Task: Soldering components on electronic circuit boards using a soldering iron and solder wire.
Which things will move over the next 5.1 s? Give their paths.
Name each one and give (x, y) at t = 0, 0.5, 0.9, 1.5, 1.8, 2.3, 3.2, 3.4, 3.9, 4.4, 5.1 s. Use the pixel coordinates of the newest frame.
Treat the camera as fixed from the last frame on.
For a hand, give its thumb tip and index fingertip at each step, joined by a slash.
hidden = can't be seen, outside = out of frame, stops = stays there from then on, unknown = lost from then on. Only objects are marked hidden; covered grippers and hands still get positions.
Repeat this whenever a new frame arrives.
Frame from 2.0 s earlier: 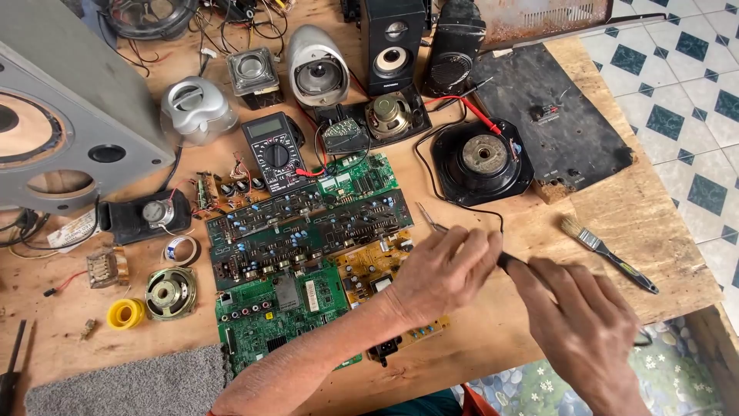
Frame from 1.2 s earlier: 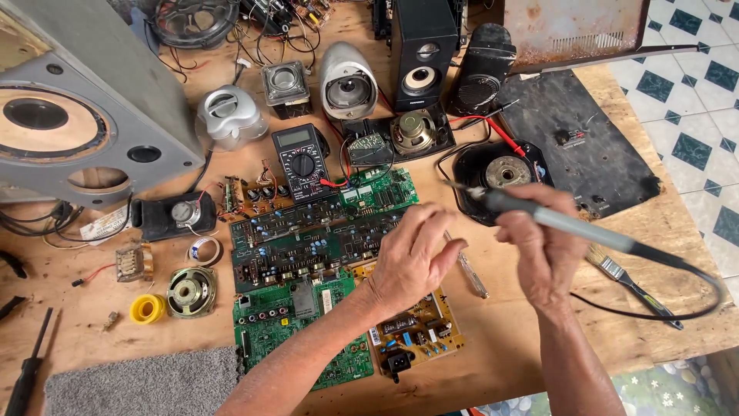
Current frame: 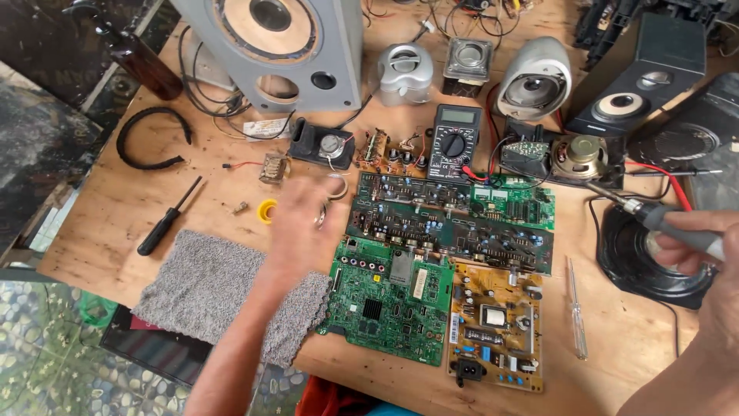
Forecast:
grey soldering iron: (687, 233) (703, 218) outside (666, 207) (618, 205) (596, 206) (589, 206) stops
yellow solder wire spool: (267, 210) (267, 210) (274, 203) (432, 196) (497, 178) (506, 171) stops
left hand: (346, 206)/(342, 184) (280, 226)/(271, 207) (281, 215)/(271, 208) (439, 211)/(436, 204) (498, 195)/(493, 188) (505, 186)/(500, 183) stops
right hand: (721, 227)/(675, 218) (713, 223)/(695, 201) (732, 194)/outside (634, 177)/(646, 170) (586, 186)/(604, 176) (572, 183)/(585, 174) (568, 188)/(581, 180) stops

